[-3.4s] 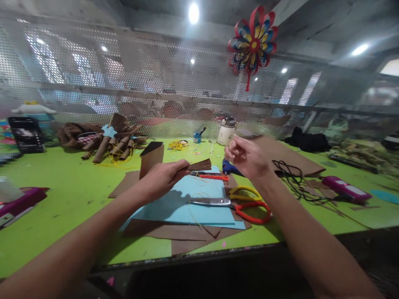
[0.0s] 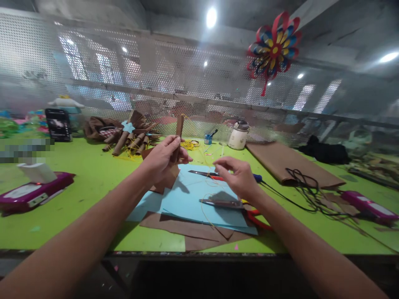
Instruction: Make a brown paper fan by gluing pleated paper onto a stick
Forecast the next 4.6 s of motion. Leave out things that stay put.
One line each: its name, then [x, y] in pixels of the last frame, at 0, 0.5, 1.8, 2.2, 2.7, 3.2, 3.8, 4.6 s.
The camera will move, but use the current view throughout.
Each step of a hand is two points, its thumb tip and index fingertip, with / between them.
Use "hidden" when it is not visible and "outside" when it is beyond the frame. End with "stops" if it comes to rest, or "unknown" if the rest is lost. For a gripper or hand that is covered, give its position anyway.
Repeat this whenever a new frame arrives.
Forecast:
pleated brown paper: [176, 147] [181, 150] [174, 155] [167, 152] [166, 150] [176, 144] [183, 144] [177, 144]
yellow string: [203, 170] [184, 168] [176, 183] [171, 178] [182, 209] [181, 216] [178, 212] [176, 209]
left hand: [181, 140]/[184, 143] [186, 144]/[189, 144] [180, 151]/[179, 149] [173, 145]/[171, 144] [169, 144]/[168, 143] [183, 144]/[184, 144] [189, 151]/[193, 147] [183, 150]/[183, 151]
right hand: [217, 167]/[213, 168] [176, 174]/[178, 190] [175, 201]/[181, 204] [203, 215]/[213, 217] [209, 284]/[212, 284] [222, 227]/[227, 241] [213, 154]/[212, 162] [239, 150]/[243, 157]

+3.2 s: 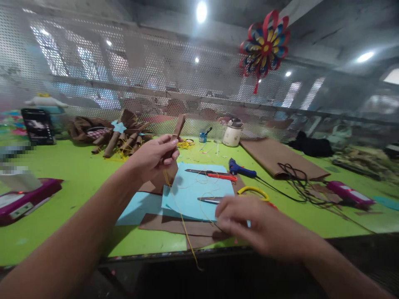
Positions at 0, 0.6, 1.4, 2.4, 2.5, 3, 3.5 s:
pleated brown paper: [172, 145] [179, 144] [173, 144] [184, 161] [184, 161] [191, 155] [194, 156]
yellow string: [181, 216] [177, 213] [175, 210] [173, 217] [172, 218] [177, 217] [182, 217]
left hand: [179, 144]/[181, 143] [186, 151]/[190, 147] [179, 150]/[179, 151] [187, 166]/[186, 167] [187, 165]/[186, 167] [187, 167]/[192, 158] [184, 159]/[187, 155]
right hand: [222, 223]/[228, 236] [210, 152]/[209, 160] [235, 147]/[238, 154] [243, 151]/[239, 157] [226, 162]/[224, 171] [186, 150]/[185, 159] [186, 145]/[185, 154]

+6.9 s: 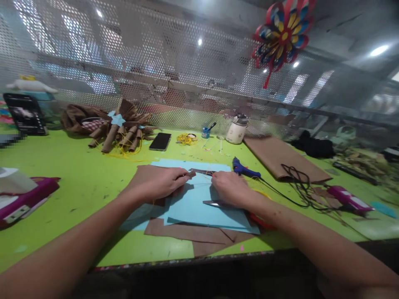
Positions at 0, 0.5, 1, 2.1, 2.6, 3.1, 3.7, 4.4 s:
pleated brown paper: [176, 179] [174, 175] [170, 172] [162, 176] [162, 173] [164, 177] hidden hidden
yellow string: [199, 184] [215, 187] [218, 187] [153, 199] [194, 184] stops
large light blue paper sheet: [199, 199] [199, 199] [199, 199] [203, 181] [247, 158] [233, 159] [218, 161] [209, 174]
large scissors with red and yellow handles: [234, 205] [234, 205] [247, 206] stops
left hand: [192, 177]/[189, 184] [188, 167]/[185, 174] [184, 162]/[184, 162] [179, 167]/[175, 168] [180, 172]/[175, 174] [178, 176]/[173, 175] [188, 167]/[197, 141] [183, 169]/[191, 167]
right hand: [218, 185]/[217, 188] [238, 202]/[234, 204] [249, 197]/[244, 195] [225, 184]/[223, 191] [282, 146]/[281, 151] unknown

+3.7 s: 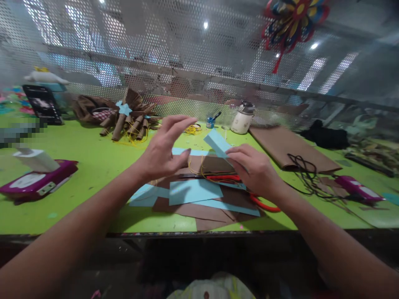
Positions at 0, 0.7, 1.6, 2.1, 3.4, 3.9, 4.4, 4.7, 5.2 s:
large light blue paper sheet: [219, 145] [211, 159] [220, 156] [205, 154] [247, 129] [268, 112] [260, 117] [259, 125] [273, 126]
small light blue paper piece: [195, 191] [191, 192] [201, 165] [220, 144] [273, 129] [263, 130] [266, 129] [269, 132] [283, 131]
stack of brown and blue paper sheets: [193, 172] [193, 172] [193, 172] [193, 172] [193, 172] [195, 177] [197, 181] [198, 179] [199, 173]
left hand: [190, 150]/[199, 124] [187, 154]/[194, 152] [182, 149]/[188, 145] [183, 160]/[195, 154] [208, 196]/[214, 177] unknown
right hand: [233, 161]/[226, 163] [207, 200]/[207, 200] [217, 177]/[212, 179] [233, 154]/[227, 158] [273, 134]/[267, 134] [269, 136]/[262, 137] [266, 135]/[261, 144] [265, 136]/[264, 140] unknown

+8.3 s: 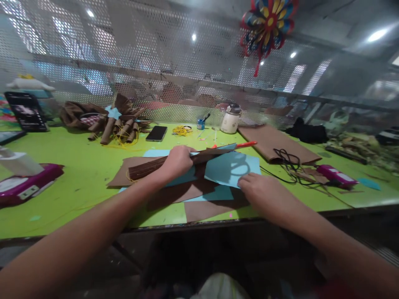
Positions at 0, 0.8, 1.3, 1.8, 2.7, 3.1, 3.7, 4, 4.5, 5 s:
pleated brown paper: [150, 168] [150, 168] [150, 168] [150, 168] [156, 164] [158, 155] [164, 147] [169, 137] [162, 149] [156, 144]
yellow string: [130, 178] [130, 178] [130, 178] [130, 178] [181, 165] [186, 165] [159, 170] [164, 161] [159, 175] [209, 150]
large light blue paper sheet: [228, 169] [206, 173] [190, 195] hidden hidden hidden hidden hidden hidden hidden
slim red-handled scissors: [210, 170] [210, 170] [210, 170] [208, 175] [196, 178] [195, 180] [201, 171] [211, 166] stops
stack of brown and blue paper sheets: [185, 157] [184, 159] [184, 170] [184, 179] stops
right hand: [248, 192]/[243, 196] [210, 192]/[211, 194] [224, 208]/[216, 202] [220, 164]/[217, 166] [216, 174]/[213, 169] [220, 170]/[214, 167] [226, 162]/[222, 164] [235, 157]/[231, 158] [215, 163]/[211, 155] [219, 115]/[216, 122]

